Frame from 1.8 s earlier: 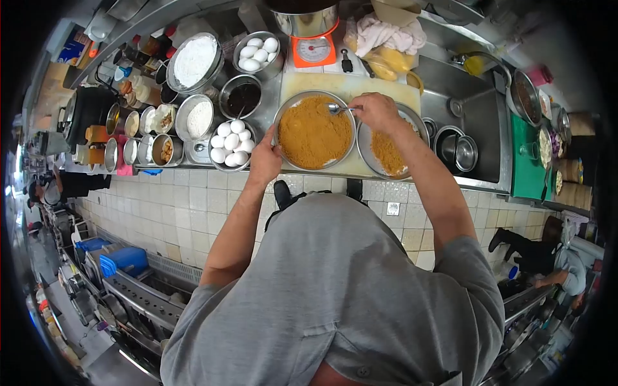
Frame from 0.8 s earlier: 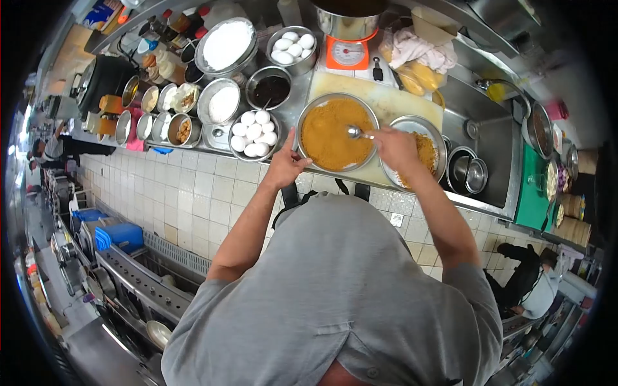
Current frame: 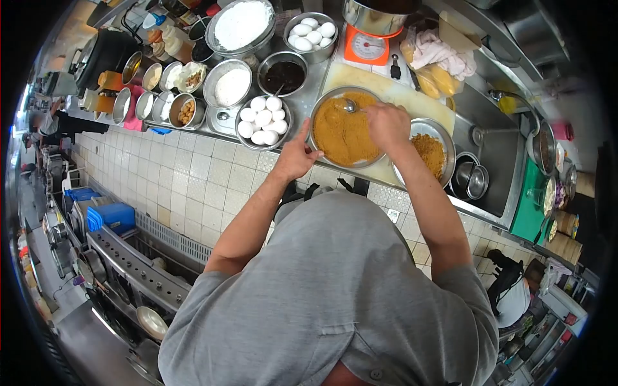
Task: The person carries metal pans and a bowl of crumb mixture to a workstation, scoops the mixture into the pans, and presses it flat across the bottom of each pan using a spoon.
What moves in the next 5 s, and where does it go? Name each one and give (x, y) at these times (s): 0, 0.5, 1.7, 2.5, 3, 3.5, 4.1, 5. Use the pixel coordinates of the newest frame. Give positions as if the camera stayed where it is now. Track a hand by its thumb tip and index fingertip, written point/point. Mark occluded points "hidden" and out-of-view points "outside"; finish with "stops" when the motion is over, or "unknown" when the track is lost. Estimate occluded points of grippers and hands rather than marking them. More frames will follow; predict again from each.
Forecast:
shiny metal spoon: (358, 108) (357, 114) (388, 145) (409, 87) hidden hidden (369, 202) (369, 202)
deep steel pot of crumb mixture: (375, 14) (375, 14) (382, 7) (340, 91) (311, 138) (312, 198) (321, 220) (325, 225)
crumb-coated metal mixing utensil: hidden hidden hidden (318, 80) (318, 80) (333, 196) (322, 225) (327, 243)
left hand: (321, 155)/(304, 118) (321, 155)/(303, 119) outside (300, 104)/(306, 97) (268, 148)/(276, 144) (273, 222)/(279, 221) (283, 244)/(284, 254) (289, 249)/(296, 248)
right hand: (374, 119)/(369, 117) (377, 125)/(371, 123) (403, 156)/(399, 152) (431, 104)/(426, 97) (389, 147)/(377, 139) (337, 206)/(344, 200) (350, 253)/(349, 247) (356, 268)/(354, 263)

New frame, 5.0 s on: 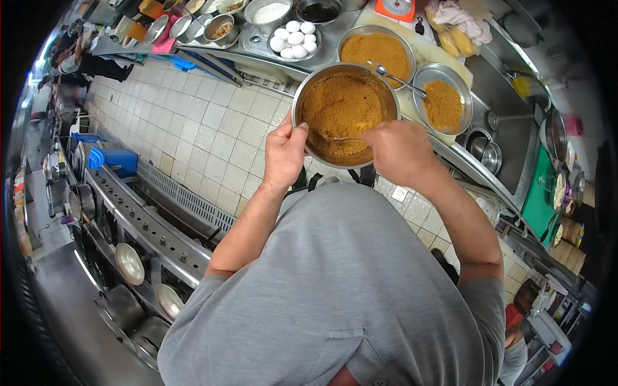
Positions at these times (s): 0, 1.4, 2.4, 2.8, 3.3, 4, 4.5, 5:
shiny metal spoon: (397, 80) (397, 80) (397, 80) (397, 80) (397, 80) (397, 80) (397, 80) (381, 63)
deep steel pot of crumb mixture: (346, 115) (334, 117) (331, 114) (332, 114) (330, 119) (326, 109) (325, 128) (284, 94)
crumb-coated metal mixing utensil: (345, 139) (350, 124) (341, 133) (329, 133) (334, 112) (320, 133) (298, 126) (274, 118)
left hand: (304, 126)/(311, 130) (295, 123)/(298, 140) (289, 120)/(299, 120) (293, 119)/(299, 132) (293, 128)/(303, 123) (289, 123)/(294, 134) (292, 137)/(295, 123) (247, 107)/(256, 104)
right hand: (378, 151)/(376, 148) (371, 128)/(371, 128) (367, 134)/(362, 131) (350, 136)/(348, 135) (348, 117)/(350, 118) (344, 133)/(345, 134) (339, 147)/(340, 148) (372, 72)/(372, 68)

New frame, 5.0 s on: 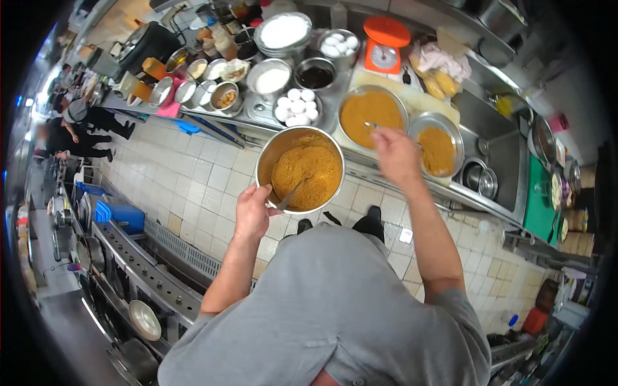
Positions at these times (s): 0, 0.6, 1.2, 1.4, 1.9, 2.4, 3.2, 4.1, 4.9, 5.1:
shiny metal spoon: (380, 129) (388, 134) (392, 125) (369, 127) (387, 116) (378, 144) (364, 121) (381, 121) (388, 134) (398, 134)
deep steel pot of crumb mixture: (299, 170) (386, 20) (404, 27) stops
left hand: (268, 184)/(275, 180) (362, 24)/(366, 24) (376, 29)/(373, 36) (352, 97)/(349, 89) (350, 136)/(346, 106) (353, 138)/(347, 105) (353, 135)/(342, 93) (351, 132)/(344, 92) (350, 122)/(349, 95) (351, 128)/(346, 98)
right hand: (375, 143)/(374, 138) (411, 136)/(408, 131) (400, 127)/(397, 122) (380, 123)/(376, 118) (396, 112)/(393, 109) (397, 142)/(390, 140) (382, 116)/(377, 117) (400, 117)/(394, 115) (407, 136)/(403, 132) (418, 139)/(413, 135)

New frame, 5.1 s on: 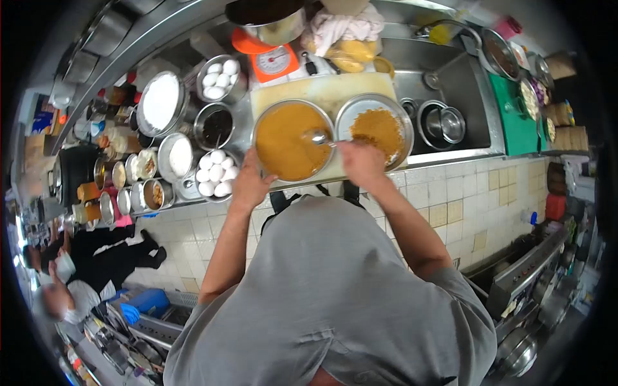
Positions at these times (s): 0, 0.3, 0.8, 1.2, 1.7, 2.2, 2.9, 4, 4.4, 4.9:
shiny metal spoon: (327, 141) (320, 138) (309, 165) (283, 165) (277, 133) (285, 115) (324, 148) (284, 152) (274, 147) (276, 166)
left hand: (272, 175)/(251, 145) (260, 161)/(242, 136) (265, 176)/(245, 150) (267, 177)/(244, 152) (267, 176)/(243, 153) (268, 176)/(243, 151) (259, 163)/(242, 135) (269, 180)/(243, 152) stops
right hand: (347, 152)/(341, 149) (339, 142)/(337, 144) (326, 164)/(325, 167) (303, 165)/(298, 164) (294, 132)/(290, 131) (300, 115)/(295, 115) (342, 145)/(337, 145) (299, 155)/(295, 156) (285, 157)/(282, 154) (293, 173)/(288, 170)

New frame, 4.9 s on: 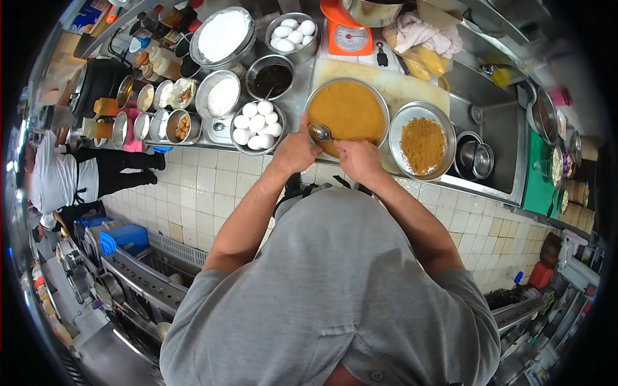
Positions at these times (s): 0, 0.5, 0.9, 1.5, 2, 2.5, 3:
shiny metal spoon: (327, 137) (339, 129) (342, 97) (380, 106) (373, 136) (361, 146) (344, 115)
left hand: (318, 150)/(297, 115) (318, 150)/(297, 114) (318, 151)/(297, 115) (319, 150)/(298, 115) (307, 132)/(298, 104) (317, 143)/(301, 111) (316, 144)/(299, 112)
right hand: (342, 150)/(337, 145) (358, 136)/(351, 134) (358, 102)/(353, 101) (392, 118)/(389, 115) (391, 140)/(385, 138) (379, 148)/(373, 148) (361, 120)/(355, 119)

